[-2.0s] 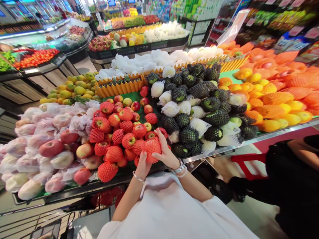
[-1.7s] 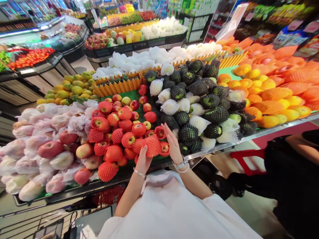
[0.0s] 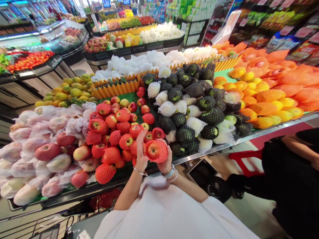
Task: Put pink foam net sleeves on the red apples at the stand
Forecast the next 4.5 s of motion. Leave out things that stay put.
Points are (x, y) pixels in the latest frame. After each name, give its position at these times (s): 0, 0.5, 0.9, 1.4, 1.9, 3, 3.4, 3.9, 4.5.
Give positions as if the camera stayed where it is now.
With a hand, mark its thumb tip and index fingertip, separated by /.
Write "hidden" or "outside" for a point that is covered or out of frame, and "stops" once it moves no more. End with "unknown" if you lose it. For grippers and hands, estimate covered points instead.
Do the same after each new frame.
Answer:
red-yellow apple: (155, 151) (154, 151) (153, 149) (144, 149) (146, 152) (146, 150) (145, 153) (139, 126) (141, 115)
pink foam net sleeve: (159, 152) (157, 152) (154, 149) (140, 149) (145, 152) (142, 150) (142, 149) (139, 126) (141, 115)
left hand: (148, 160)/(147, 133) (164, 161)/(151, 138) (156, 149)/(155, 144) (134, 144)/(139, 141) (140, 145)/(146, 146) (137, 143)/(142, 140) (138, 142)/(141, 139) (136, 115)/(138, 114) (144, 109)/(143, 107)
right hand: (167, 145)/(158, 141) (163, 145)/(154, 143) (161, 144)/(155, 141) (157, 143)/(152, 132) (145, 159)/(140, 156) (156, 155)/(154, 137) (142, 164)/(146, 144) (158, 152)/(159, 137) (166, 156)/(163, 150)

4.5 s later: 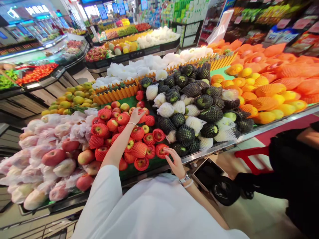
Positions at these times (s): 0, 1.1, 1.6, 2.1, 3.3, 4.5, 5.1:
yellow-green apple: (125, 107) (125, 107) (125, 107) (125, 107) (125, 107) (139, 116) (139, 149)
pink foam net sleeve: hidden hidden hidden hidden (168, 144) (169, 141) (151, 151)
right hand: (166, 156)/(163, 150) (129, 201)/(127, 204) (133, 192)/(131, 193) (133, 183)/(128, 185) (174, 145)/(163, 143) (166, 145)/(164, 138) (151, 160)/(147, 162)

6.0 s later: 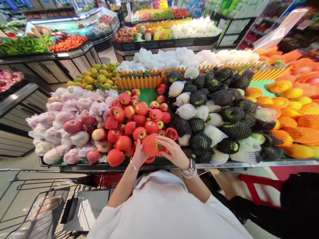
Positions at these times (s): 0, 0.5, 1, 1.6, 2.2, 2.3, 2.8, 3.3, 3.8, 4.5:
yellow-green apple: (152, 145) (152, 143) (155, 140) (152, 138) (154, 139) (157, 140) (155, 139) (149, 142) (157, 136) hidden
pink foam net sleeve: (152, 145) (149, 144) (155, 140) (150, 139) (151, 140) (155, 141) (155, 139) (149, 142) (157, 137) hidden
left hand: (141, 136)/(153, 137) (142, 139)/(152, 136) (143, 139)/(154, 134) (141, 138)/(152, 133) (144, 139)/(151, 135) (148, 141)/(154, 138) (145, 134)/(144, 127) (147, 135)/(147, 133) (155, 132)/(155, 125) (151, 99)/(154, 91)
right hand: (160, 151)/(154, 139) (156, 150)/(159, 133) (151, 151)/(166, 129) (157, 147)/(159, 146) (157, 150)/(166, 126) (154, 155)/(162, 129) (158, 141)/(159, 126) (168, 134)/(167, 122) (167, 134)/(166, 120) (211, 165)/(209, 161)

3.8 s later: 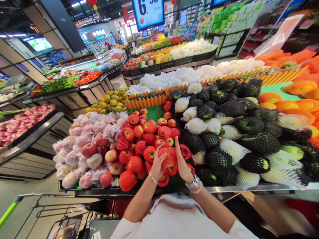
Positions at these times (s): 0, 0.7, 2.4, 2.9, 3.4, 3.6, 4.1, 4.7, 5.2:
yellow-green apple: (167, 157) hidden (153, 115) stops
pink foam net sleeve: (167, 157) hidden (153, 115) stops
dark red apple: (162, 122) (162, 122) (162, 122) (162, 122) (162, 122) (162, 122) (162, 122) (162, 120) (165, 133)
pink foam net sleeve: hidden hidden hidden hidden (116, 205) (119, 196) (182, 184) (205, 189) (218, 184)
left hand: (165, 153)/(164, 145) (159, 117)/(160, 109) unknown
right hand: (178, 155)/(175, 140) (237, 191)/(234, 185) (143, 197)/(139, 196) (151, 199)/(146, 198) (154, 193)/(150, 194) (152, 189)/(146, 189) (175, 189)/(170, 181) (197, 193)/(194, 178) (204, 185)/(207, 169)

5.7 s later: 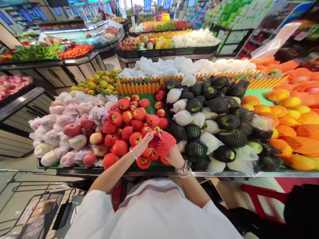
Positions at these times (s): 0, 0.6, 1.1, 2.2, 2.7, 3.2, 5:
dark red apple: (154, 140) (147, 148) (147, 140) (148, 146) (150, 149) (156, 146) (154, 148)
pink foam net sleeve: (165, 144) (151, 147) (160, 146) (150, 146) (154, 151) (161, 148) (158, 147)
left hand: (155, 135)/(157, 135) (144, 138)/(150, 140) (137, 135)/(149, 138) (142, 138)/(149, 149) (145, 144)/(154, 149) unknown
right hand: (157, 149)/(159, 133) (156, 149)/(152, 145) (153, 150)/(149, 137) (157, 149)/(152, 140) (158, 159)/(155, 143) (168, 147)/(164, 144) unknown

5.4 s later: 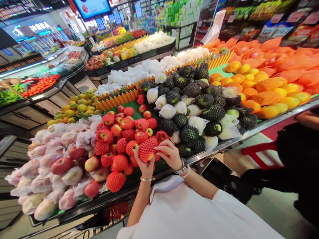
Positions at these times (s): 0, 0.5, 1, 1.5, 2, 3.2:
dark red apple: (147, 152) (146, 157) (158, 156) (159, 156) (156, 153) hidden
pink foam net sleeve: (148, 149) (146, 155) (159, 158) (159, 158) (156, 153) hidden
left hand: (153, 156)/(138, 149) (152, 158)/(133, 153) (160, 162)/(156, 150) (156, 151)/(151, 141) (148, 150)/(153, 145) (142, 116)/(139, 105)
right hand: (157, 154)/(153, 149) (160, 155)/(156, 158) (165, 143)/(155, 141) (164, 146)/(155, 144) (157, 148)/(154, 136) (191, 145)/(188, 141)

